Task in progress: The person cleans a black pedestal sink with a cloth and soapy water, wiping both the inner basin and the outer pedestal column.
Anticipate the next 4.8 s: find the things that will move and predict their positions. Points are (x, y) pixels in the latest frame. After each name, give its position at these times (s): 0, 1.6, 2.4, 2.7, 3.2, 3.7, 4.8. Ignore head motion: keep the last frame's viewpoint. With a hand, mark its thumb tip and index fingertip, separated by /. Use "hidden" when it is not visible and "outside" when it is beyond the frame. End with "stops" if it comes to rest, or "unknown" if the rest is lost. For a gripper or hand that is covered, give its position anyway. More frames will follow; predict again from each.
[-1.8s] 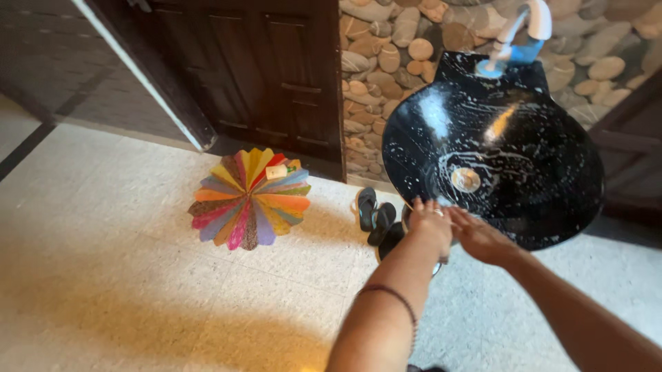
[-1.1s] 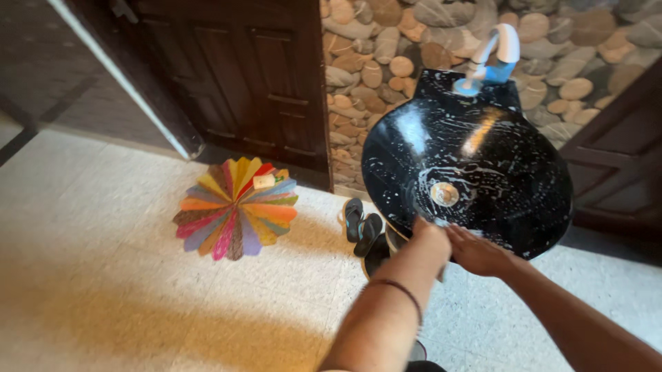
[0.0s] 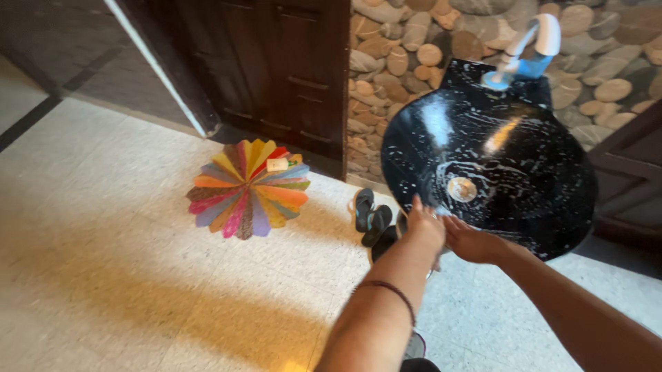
small blue-grey cleaning cloth: (444, 214) (523, 222) (414, 183) (406, 171) (399, 155) (408, 119) (408, 167)
left hand: (443, 237)/(440, 213) (468, 232)/(492, 230) (405, 207)/(406, 189) (398, 190)/(403, 174) (393, 172)/(395, 157) (399, 147)/(403, 131) (394, 200)/(401, 171)
right hand: (447, 242)/(441, 226) (500, 270)/(513, 223) (394, 225)/(407, 187) (384, 214)/(397, 177) (383, 198)/(390, 163) (390, 159)/(400, 130) (396, 211)/(403, 177)

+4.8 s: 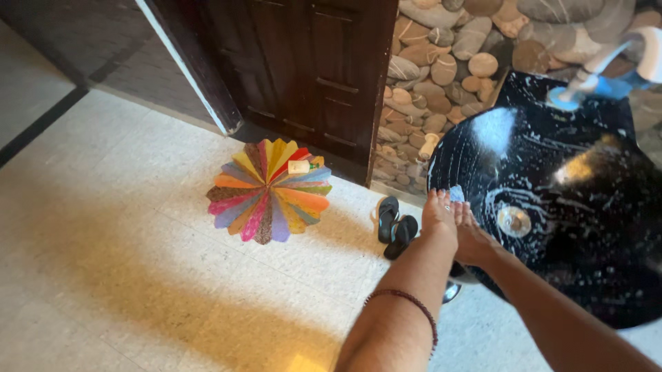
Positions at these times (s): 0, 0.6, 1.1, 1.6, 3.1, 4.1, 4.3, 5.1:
small blue-grey cleaning cloth: (456, 196) (493, 257) (571, 295) (597, 305) (540, 267) (553, 253) (574, 247) (594, 244)
left hand: (436, 231)/(447, 199) (454, 248)/(477, 236) (529, 305)/(538, 274) (565, 321)/(553, 282) (548, 342)/(534, 262) (541, 299)/(507, 280) (551, 294)/(524, 270) (566, 305)/(545, 247)
right hand: (438, 244)/(449, 206) (483, 303)/(494, 263) (557, 339)/(559, 292) (575, 357)/(576, 302) (552, 304)/(542, 276) (535, 284)/(533, 262) (550, 275)/(561, 249) (569, 279)/(569, 252)

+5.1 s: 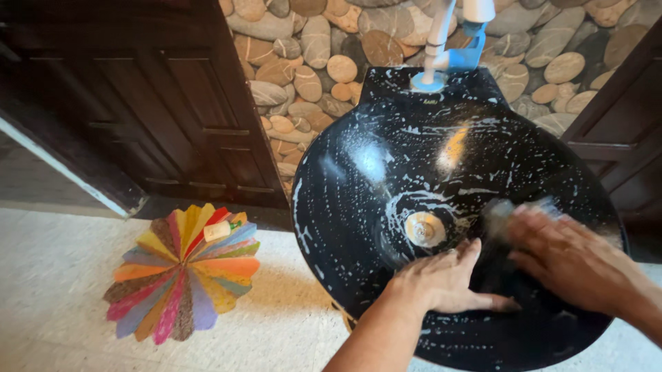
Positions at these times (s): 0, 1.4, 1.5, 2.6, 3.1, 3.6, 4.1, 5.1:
small blue-grey cleaning cloth: (517, 216) (513, 193) (535, 180) (525, 181) (508, 192) (535, 182) (518, 245) (538, 229)
left hand: (512, 310)/(472, 237) (535, 290)/(481, 216) (535, 288)/(481, 218) (531, 283)/(481, 218) (532, 286)/(481, 220) (527, 286)/(476, 219) (527, 288)/(477, 217) (529, 293)/(481, 221)
right hand: (507, 270)/(497, 234) (512, 246)/(502, 206) (517, 240)/(513, 199) (515, 221)/(532, 178) (511, 233)/(511, 193) (509, 232)/(513, 193) (530, 265)/(515, 251) (537, 260)/(504, 237)

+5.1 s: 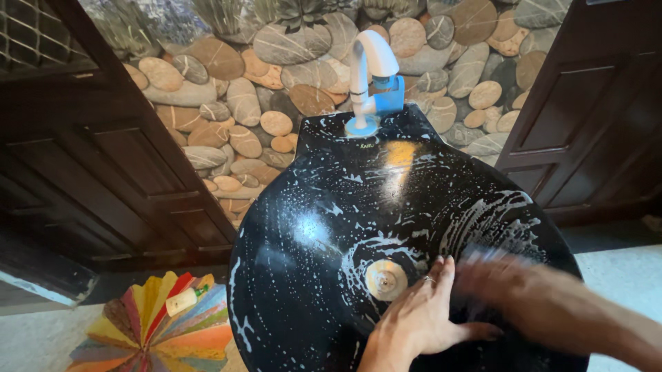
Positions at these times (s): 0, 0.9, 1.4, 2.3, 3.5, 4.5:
small blue-grey cleaning cloth: (491, 260) (457, 292) (433, 325) hidden (454, 347) (495, 266)
left hand: (491, 336)/(437, 257) outside/(418, 296) outside/(377, 318) (368, 347)/(332, 302) (428, 359)/(384, 319) outside/(460, 318)
right hand: (496, 294)/(460, 273) (458, 335)/(440, 304) (446, 365)/(424, 329) outside/(347, 362) outside/(433, 358) (491, 322)/(463, 281)

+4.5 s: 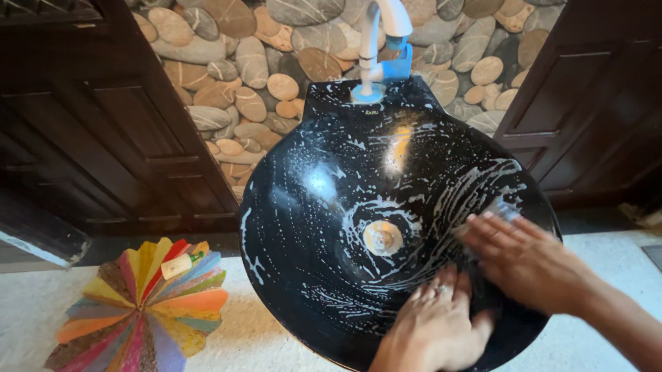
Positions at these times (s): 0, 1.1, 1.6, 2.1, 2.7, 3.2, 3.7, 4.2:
small blue-grey cleaning cloth: (492, 220) (416, 277) (432, 271) (412, 270) (377, 270) (323, 242) (306, 219) (302, 191)
left hand: (495, 319)/(455, 271) (342, 281)/(327, 246) (390, 306)/(374, 274) (377, 297)/(358, 268) (360, 281)/(346, 247) (295, 252)/(276, 208) (274, 226)/(263, 191) (281, 204)/(281, 175)
right hand: (485, 270)/(461, 234) (392, 300)/(381, 266) (409, 313)/(402, 280) (406, 305)/(392, 278) (390, 296)/(383, 277) (311, 267)/(329, 242) (291, 245)/(308, 218) (290, 220)/(292, 188)

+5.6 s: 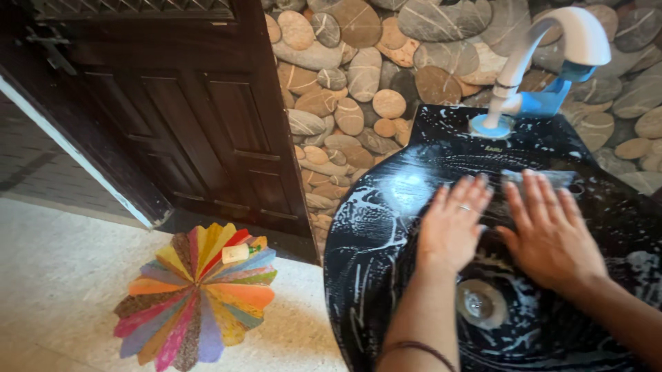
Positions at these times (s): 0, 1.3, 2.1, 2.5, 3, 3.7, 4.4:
small blue-grey cleaning cloth: (538, 182) (480, 262) (526, 354) (526, 346) outside (572, 369) (579, 316)
left hand: (484, 225)/(488, 186) (452, 286)/(454, 252) outside/(479, 325) (476, 364)/(456, 323) outside/(446, 325) outside/(509, 351) (589, 353)/(529, 332)
right hand: (498, 228)/(508, 181) (451, 307)/(462, 264) outside/(502, 352) outside/(497, 348) outside/(494, 368) outside/(552, 369) (623, 356)/(561, 328)

